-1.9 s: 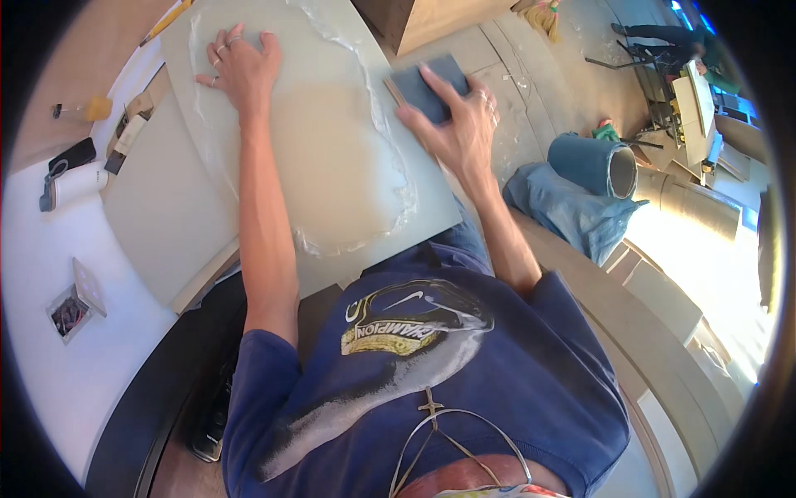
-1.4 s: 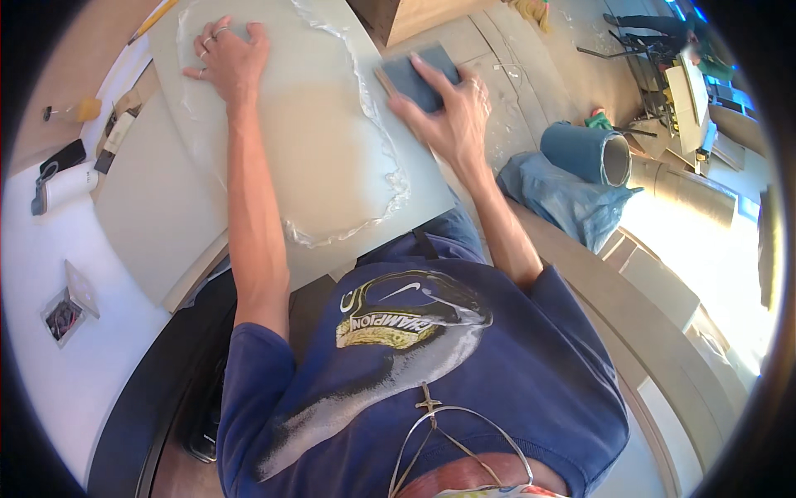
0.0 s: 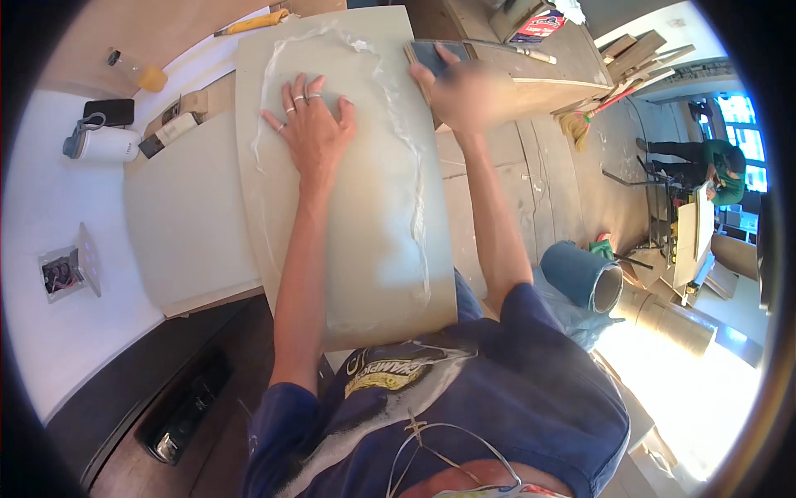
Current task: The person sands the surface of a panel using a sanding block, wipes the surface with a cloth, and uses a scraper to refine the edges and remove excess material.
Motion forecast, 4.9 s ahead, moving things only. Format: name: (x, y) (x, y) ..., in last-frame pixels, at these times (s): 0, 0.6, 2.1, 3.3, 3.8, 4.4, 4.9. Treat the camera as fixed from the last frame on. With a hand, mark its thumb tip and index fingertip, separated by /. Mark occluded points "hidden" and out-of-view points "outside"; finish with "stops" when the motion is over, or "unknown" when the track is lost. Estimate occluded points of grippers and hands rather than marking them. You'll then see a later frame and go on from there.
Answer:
dark sanding block: (435, 65) (423, 16) (501, 61) (513, 74) stops
left hand: (340, 101)/(319, 80) (345, 102)/(323, 80) (322, 112)/(306, 88) (321, 99)/(299, 80) (332, 91)/(310, 68) (344, 91)/(323, 65) (345, 93)/(326, 70)
right hand: (410, 72)/(441, 49) (400, 7)/outside (485, 69)/(500, 53) (410, 127)/(413, 101) (471, 311)/(472, 286) (463, 245)/(465, 236) (446, 159)/(450, 161)

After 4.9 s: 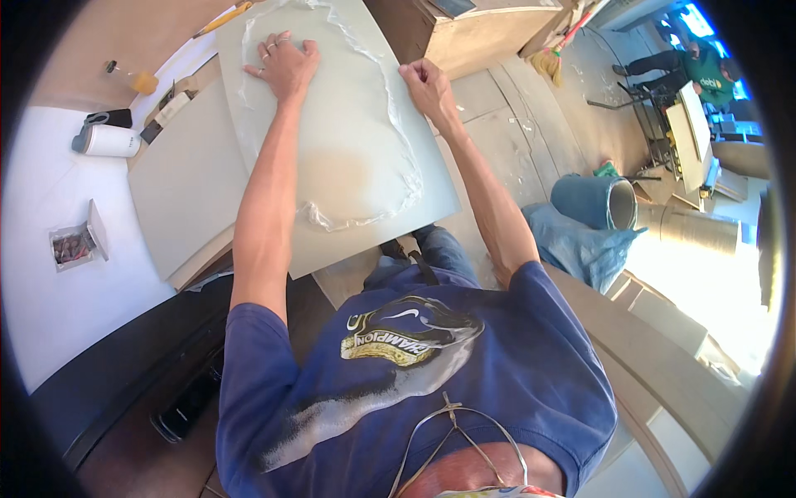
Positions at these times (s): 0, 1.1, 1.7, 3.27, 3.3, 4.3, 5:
dark sanding block: (454, 5) (454, 5) (454, 5) (454, 5) (454, 5) (423, 176) (415, 202)
left hand: (304, 45)/(285, 35) (295, 48)/(273, 39) (291, 41)/(280, 31) (288, 73)/(285, 59) (290, 73)/(287, 59) (277, 70)/(274, 56) (270, 61)/(263, 48)
right hand: (401, 68)/(408, 74) (452, 162)/(442, 147) (441, 209)/(447, 187) (439, 77)/(453, 55) (438, 62)/(453, 40) (422, 176)/(417, 153) (406, 221)/(411, 174)

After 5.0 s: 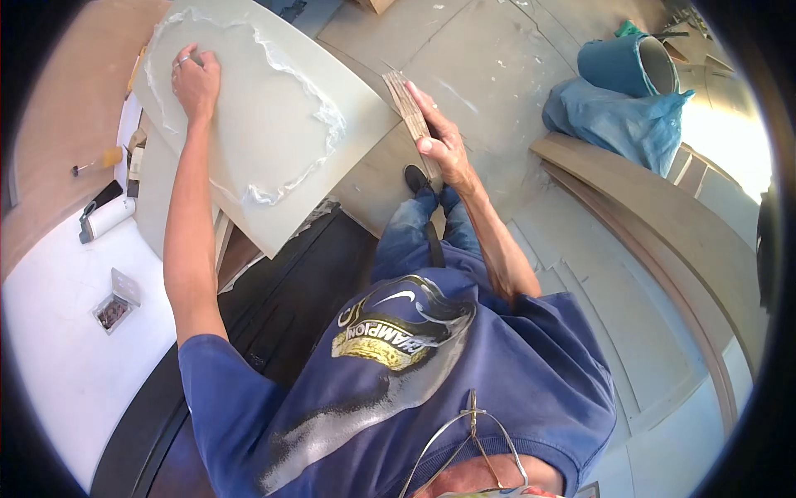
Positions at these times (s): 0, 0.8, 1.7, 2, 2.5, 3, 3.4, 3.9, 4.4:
dark sanding block: (412, 121) (396, 115) (427, 122) (436, 116) (431, 109) (439, 123) (461, 149) (449, 109) (451, 104)
left hand: (203, 52)/(192, 46) (198, 54)/(186, 51) (207, 43)/(197, 40) (213, 37)/(202, 35) (214, 38)/(200, 37) (214, 36)/(204, 29) (207, 43)/(195, 36) stops
right hand: (415, 147)/(405, 88) (405, 138)/(401, 85) (446, 97)/(433, 102) (453, 87)/(433, 103) (449, 73)/(428, 87) (444, 107)/(440, 114) (425, 181)/(405, 101) (414, 140)/(427, 94) (420, 137)/(446, 87)

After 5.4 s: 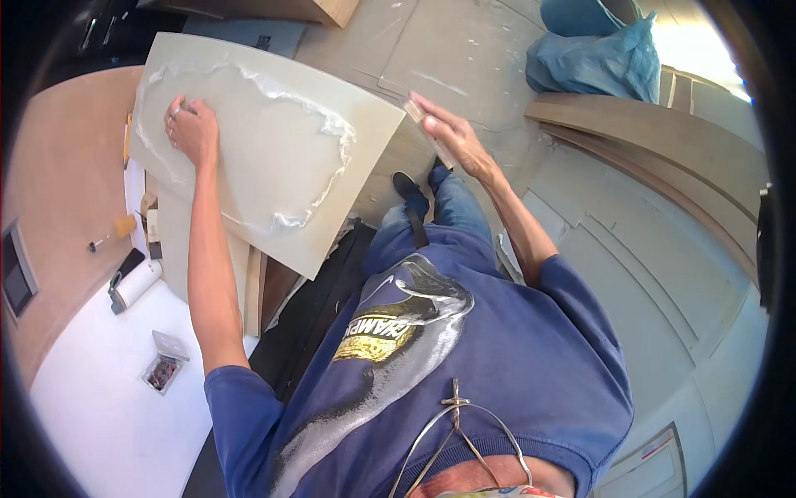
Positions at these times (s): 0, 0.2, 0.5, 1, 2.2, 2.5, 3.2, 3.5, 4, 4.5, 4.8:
dark sanding block: (428, 132) (450, 139) (491, 129) (473, 131) (444, 165) (434, 149) (447, 151) (439, 144) (441, 141) (425, 53) outside
left hand: (192, 102)/(180, 99) (189, 106)/(179, 100) (357, 105)/(366, 85) (389, 101)/(378, 109) (424, 85)/(407, 89) (406, 70)/(394, 69) (427, 111)/(427, 104) (404, 123)/(401, 118) (396, 168)/(389, 144) (447, 98)/(430, 71) (405, 6)/(401, 3)
right hand: (423, 123)/(413, 97) (446, 132)/(438, 110) (494, 118)/(486, 99) (477, 130)/(474, 104) (451, 158)/(452, 128) (423, 160)/(452, 122) (459, 137)/(475, 110) (447, 129)/(458, 101) (443, 127)/(453, 93) (437, 36)/(448, 25) outside

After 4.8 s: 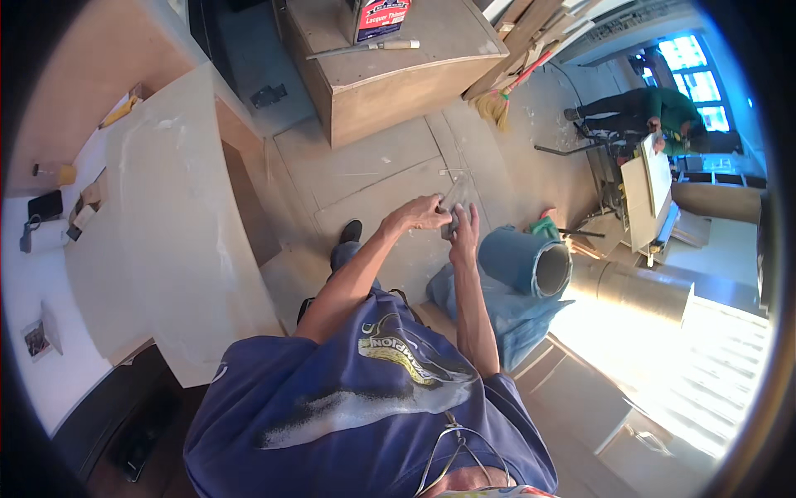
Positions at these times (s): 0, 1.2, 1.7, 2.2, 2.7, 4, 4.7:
pale laminated panel: (174, 230) (174, 230) (174, 230) (167, 241) (173, 225) (128, 260) (132, 245)
dark sanding block: (455, 207) (332, 80) stops
left hand: (448, 221)/(438, 208) (318, 264)/(311, 267) (353, 332)/(352, 299) (124, 316)/(122, 307) (143, 307)/(156, 302) (215, 313)/(222, 307) (154, 241)/(156, 232)
right hand: (461, 205)/(469, 203) (424, 319)/(410, 323) (400, 221)/(390, 224) (242, 209)/(245, 192) (226, 201)/(236, 188) (146, 112)/(151, 106) (190, 115)/(200, 124)

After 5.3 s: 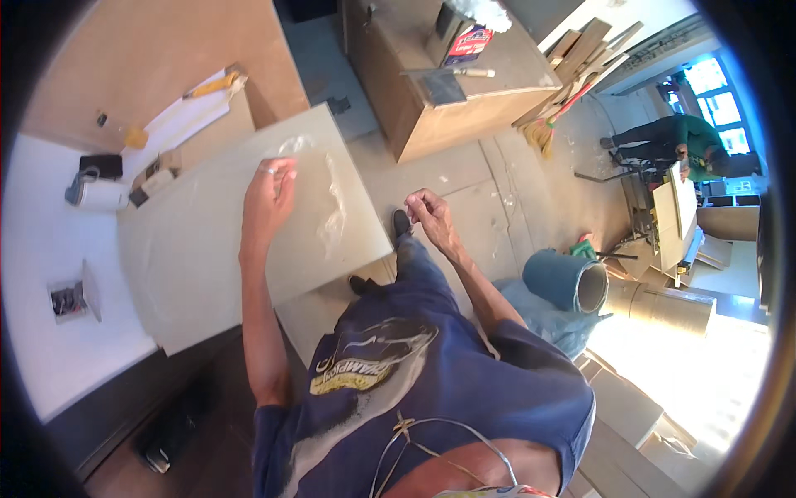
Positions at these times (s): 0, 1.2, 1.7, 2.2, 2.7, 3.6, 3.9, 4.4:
white cloth: (483, 11) (507, 71) (500, 64) (504, 47) (526, 47) (529, 58) (528, 60) (524, 41)
lacquer thinner can: (460, 37) (460, 37) (460, 37) (454, 27) (489, 28) (516, 33) (515, 32) (466, 25)
left hand: (290, 169)/(291, 161) (474, 50)/(457, 39) (485, 41)/(482, 42) (458, 42)/(425, 10) (492, 40)/(466, 5) (515, 43)/(506, 10) (515, 43)/(505, 8) (468, 35)/(441, 4)
right hand: (409, 198)/(406, 205) (529, 74)/(518, 69) (494, 56)/(487, 49) (504, 35)/(494, 36) (529, 35)/(516, 34) (537, 49)/(525, 46) (533, 50)/(526, 46) (506, 27)/(503, 18)

